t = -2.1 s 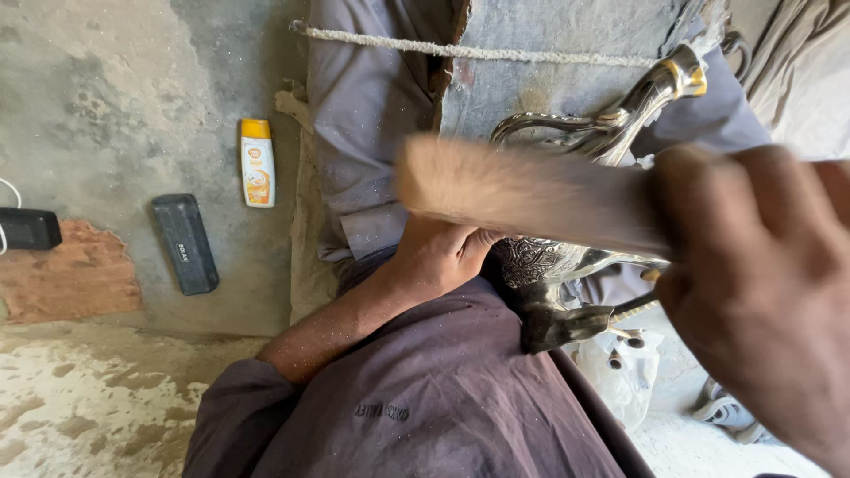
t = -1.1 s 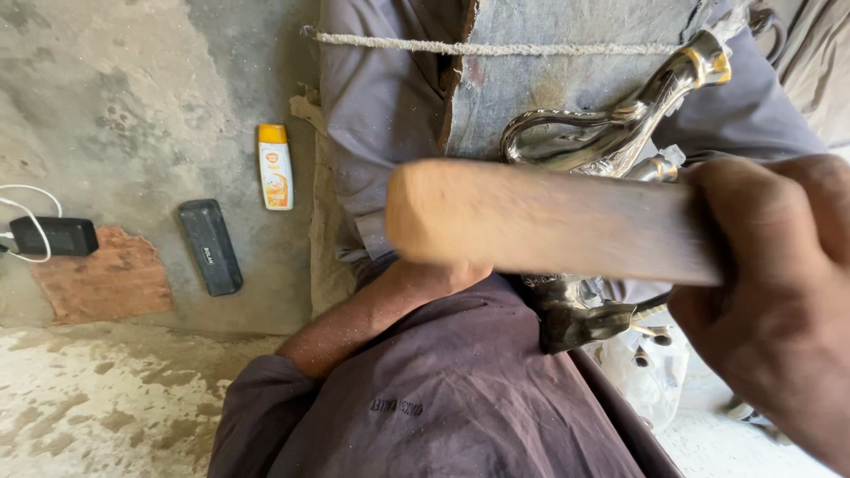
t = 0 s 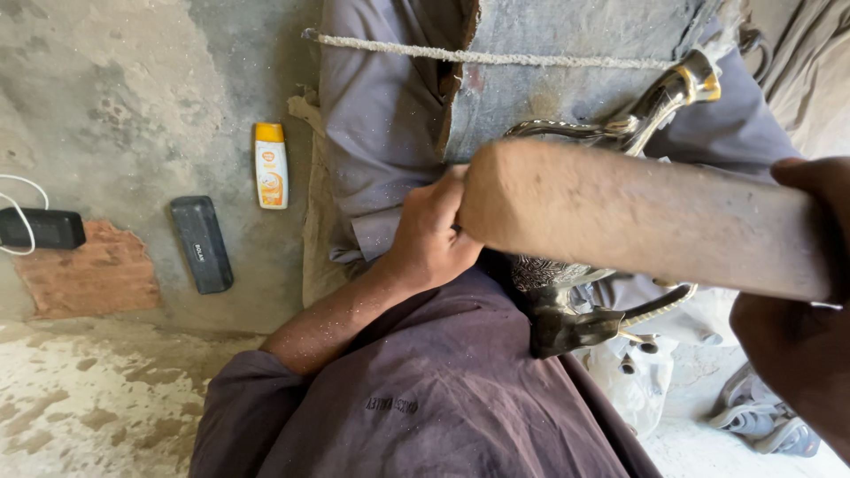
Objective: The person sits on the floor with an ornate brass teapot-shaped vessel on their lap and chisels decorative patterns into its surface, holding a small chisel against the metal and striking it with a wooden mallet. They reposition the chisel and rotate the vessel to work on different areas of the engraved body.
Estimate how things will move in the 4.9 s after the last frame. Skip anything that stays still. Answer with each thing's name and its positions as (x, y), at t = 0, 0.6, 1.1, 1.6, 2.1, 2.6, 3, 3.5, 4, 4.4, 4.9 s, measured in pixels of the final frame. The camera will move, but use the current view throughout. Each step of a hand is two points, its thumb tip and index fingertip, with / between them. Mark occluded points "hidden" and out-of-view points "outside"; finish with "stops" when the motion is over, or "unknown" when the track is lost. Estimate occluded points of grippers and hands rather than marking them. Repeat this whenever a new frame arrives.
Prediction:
wooden mallet stick: (664, 223) (566, 177) (612, 227) (747, 176) (726, 198) outside (733, 199) (717, 196) (703, 192) (743, 242) (799, 311)
small chisel: hidden hidden hidden (556, 197) (549, 192) (555, 194) (539, 187) (564, 184) (533, 190) (583, 165) (586, 237)
left hand: (495, 212)/(489, 173) (508, 232)/(498, 208) (504, 216)/(498, 199) (539, 219)/(569, 179) (543, 221)/(569, 185) (543, 220)/(566, 188) (540, 211)/(550, 195) (552, 211)/(578, 168) (532, 202)/(556, 172) (553, 199)/(591, 149) (543, 195)/(594, 213)
right hand: (734, 265)/(771, 193) (695, 214)/(678, 128) (729, 242)/(711, 179) (758, 255)/(764, 205) (774, 256)/(784, 213) (787, 257)/(800, 219) (799, 259)/(812, 225) (811, 245)/(824, 216) (804, 243)/(818, 220) (798, 251)/(810, 232) (796, 266)/(808, 254)

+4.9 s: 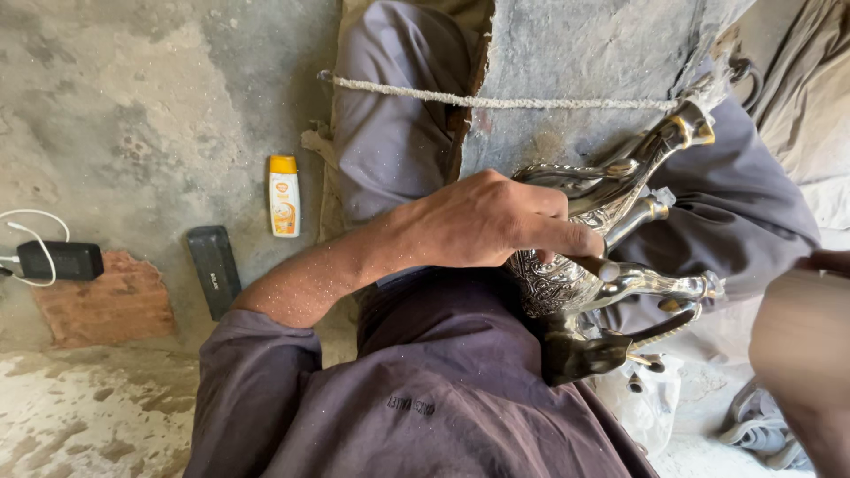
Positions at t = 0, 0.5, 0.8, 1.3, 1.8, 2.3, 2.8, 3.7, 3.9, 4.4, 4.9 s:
engraved brass elephant-shaped vessel: (560, 274) (560, 274) (560, 274) (560, 274) (554, 263) (593, 278) (623, 106) (582, 113) (573, 109) (596, 67) (667, 76)
wooden mallet stick: (804, 332) (764, 294) (706, 262) (766, 333) (620, 363) hidden hidden hidden hidden hidden hidden
small chisel: (595, 266) (594, 257) (566, 242) (386, 129) (428, 102) (467, 135) (532, 206) (341, 64) hidden hidden hidden
grey rope: (502, 102) (502, 102) (502, 102) (502, 102) (502, 102) (502, 102) (502, 102) (394, 85) (366, 80) (489, 285) (577, 182)
left hand: (551, 223)/(603, 245) (551, 225)/(606, 234) (546, 229)/(599, 232) (423, 147)/(411, 130) (443, 143)/(436, 113) (467, 182)/(470, 149) (535, 233)/(536, 203) (378, 92)/(367, 55) (405, 115)/(418, 45) (434, 270)/(451, 262) (433, 152)/(442, 133)
right hand: (797, 288)/(808, 276) (801, 287)/(812, 275) (794, 301)/(808, 284) (710, 328)/(739, 326) (652, 303)/(598, 298) (728, 313)/(729, 308) outside (536, 235)/(556, 206) (471, 210)/(491, 181) (500, 186)/(514, 185) (599, 156)/(604, 136)

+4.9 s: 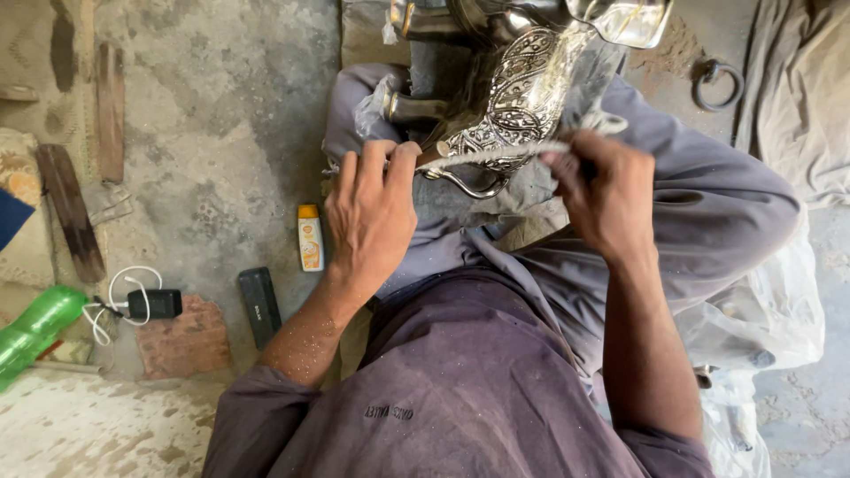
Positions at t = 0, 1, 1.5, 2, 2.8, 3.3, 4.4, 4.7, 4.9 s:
wooden mallet stick: hidden hidden (694, 322) (819, 89) (565, 73) (583, 84) (550, 249) stops
small chisel: hidden (358, 126) (460, 107) (531, 97) (508, 130) hidden (334, 237) (330, 237) (331, 227)
grey rope: (485, 155) (484, 111) stops
left hand: (400, 168)/(402, 152) (396, 131)/(373, 117) (488, 117)/(467, 95) (537, 127)/(530, 75) (524, 134)/(509, 115) (527, 147)/(521, 132) (340, 224)/(332, 212) stops
right hand: (546, 153)/(549, 136) (611, 276)/(604, 260) (670, 306)/(690, 313) (788, 181)/(817, 177) (744, 96)/(700, 39) (768, 115)/(736, 55) (497, 201)/(496, 182) (500, 199)/(503, 190) (550, 224)/(569, 219)

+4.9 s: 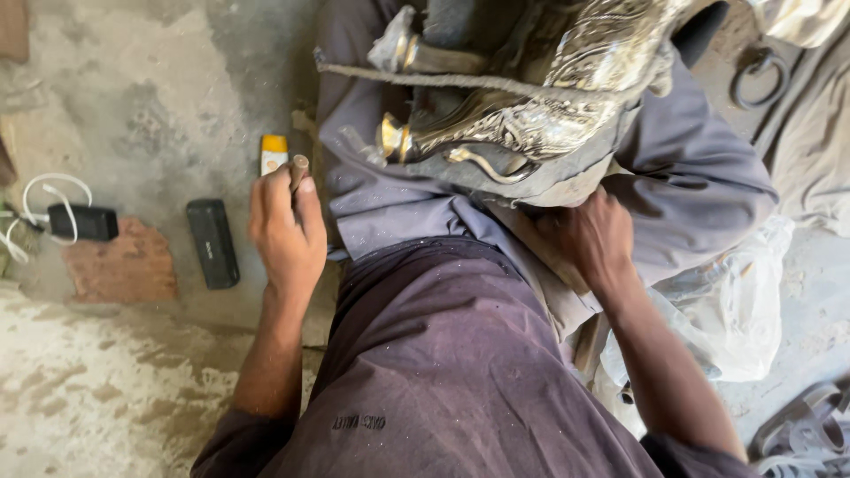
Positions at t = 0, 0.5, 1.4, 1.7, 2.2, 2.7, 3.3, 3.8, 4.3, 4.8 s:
engraved brass elephant-shaped vessel: (574, 73) (574, 73) (516, 115) (517, 117) (544, 120) (555, 114) (558, 112) (561, 111) stops
small chisel: (297, 175) (556, 258) (555, 230) (554, 239) (572, 214) (571, 227) (590, 236) (577, 224) (591, 245) (589, 248)
left hand: (307, 178)/(299, 160) (524, 260)/(542, 244) (508, 216)/(533, 184) (523, 225)/(536, 182) (526, 226)/(541, 190) (531, 225)/(550, 190) (527, 226)/(549, 191) (530, 226)/(553, 189) (534, 225)/(554, 188) (541, 225)/(561, 189)
right hand: (541, 204)/(562, 202) (574, 200)/(606, 187) (546, 255)/(564, 230) (553, 251)/(564, 236) (576, 224)/(581, 216) (579, 226)/(583, 221) (583, 218)/(586, 212) (588, 219)/(590, 213) (580, 224)/(582, 218) (586, 220)/(584, 218)

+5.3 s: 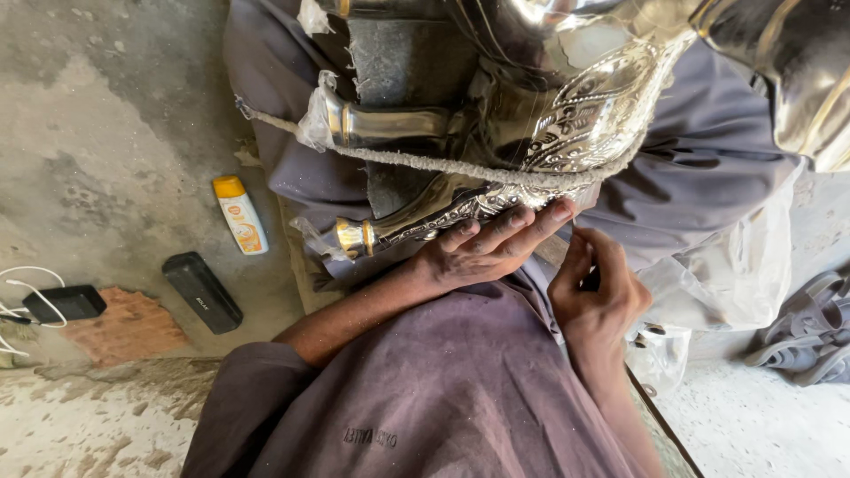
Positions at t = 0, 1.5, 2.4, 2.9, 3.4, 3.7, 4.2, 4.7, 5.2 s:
engraved brass elephant-shaped vessel: (551, 130) (549, 127) (549, 126) (546, 120) (523, 141) (524, 154) (536, 153) (531, 136) (541, 121)
small chisel: (576, 231) (574, 230) (592, 253) (602, 225) (566, 249) (564, 235) (574, 251) (588, 228) (583, 248)
left hand: (546, 228)/(567, 195) (541, 228)/(558, 197) (545, 226)/(560, 199) (540, 228)/(557, 197) (522, 233)/(540, 207) (525, 239)/(540, 214) (529, 244)/(545, 215) (522, 229)/(541, 199) (532, 224)/(550, 190)
right hand: (588, 217)/(586, 214) (585, 223)/(585, 222) (585, 219)/(583, 220) (587, 199)/(589, 199) (559, 251)/(575, 232) (561, 254)/(574, 232) (574, 226)/(579, 215) (577, 205)/(581, 194) (576, 217)/(579, 207)

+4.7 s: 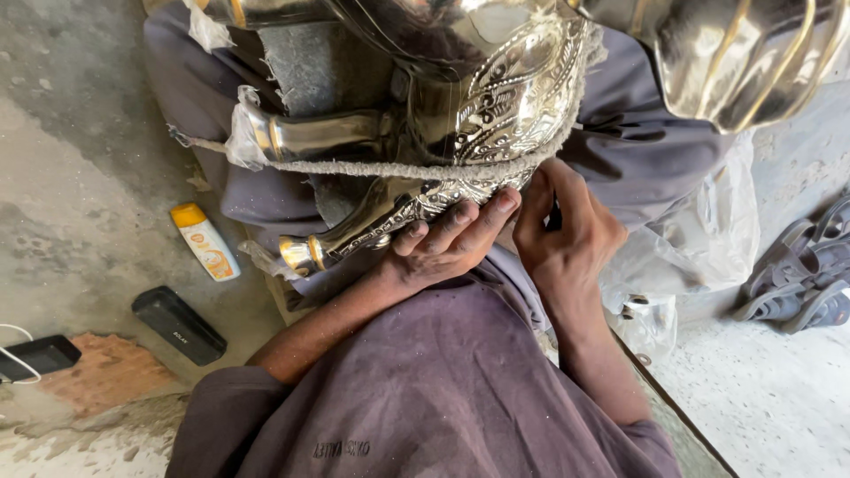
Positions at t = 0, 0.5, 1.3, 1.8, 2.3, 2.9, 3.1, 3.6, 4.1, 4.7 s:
engraved brass elephant-shaped vessel: (485, 126) (493, 110) (477, 110) (474, 103) (483, 100) (489, 100) (494, 99) (491, 103) (478, 124) (462, 147)
small chisel: (554, 210) (553, 230) (547, 216) (541, 216) (542, 208) (554, 187) (538, 204) (552, 219) (542, 231) (535, 229)
left hand: (491, 219)/(504, 187) (500, 213)/(511, 177) (496, 202)/(499, 171) (496, 200)/(498, 168) (503, 201)/(501, 168) (499, 204)/(504, 170) (505, 204)/(505, 166) (503, 202)/(510, 167) (496, 219)/(497, 184) (498, 223)/(492, 197)
right hand: (541, 188)/(542, 177) (542, 201)/(542, 190) (538, 190)/(539, 177) (536, 201)/(538, 188) (537, 200)/(539, 188) (541, 184)/(543, 176) (540, 199)/(542, 190) (538, 188)/(539, 177) (534, 230)/(544, 204) (529, 241)/(541, 216)

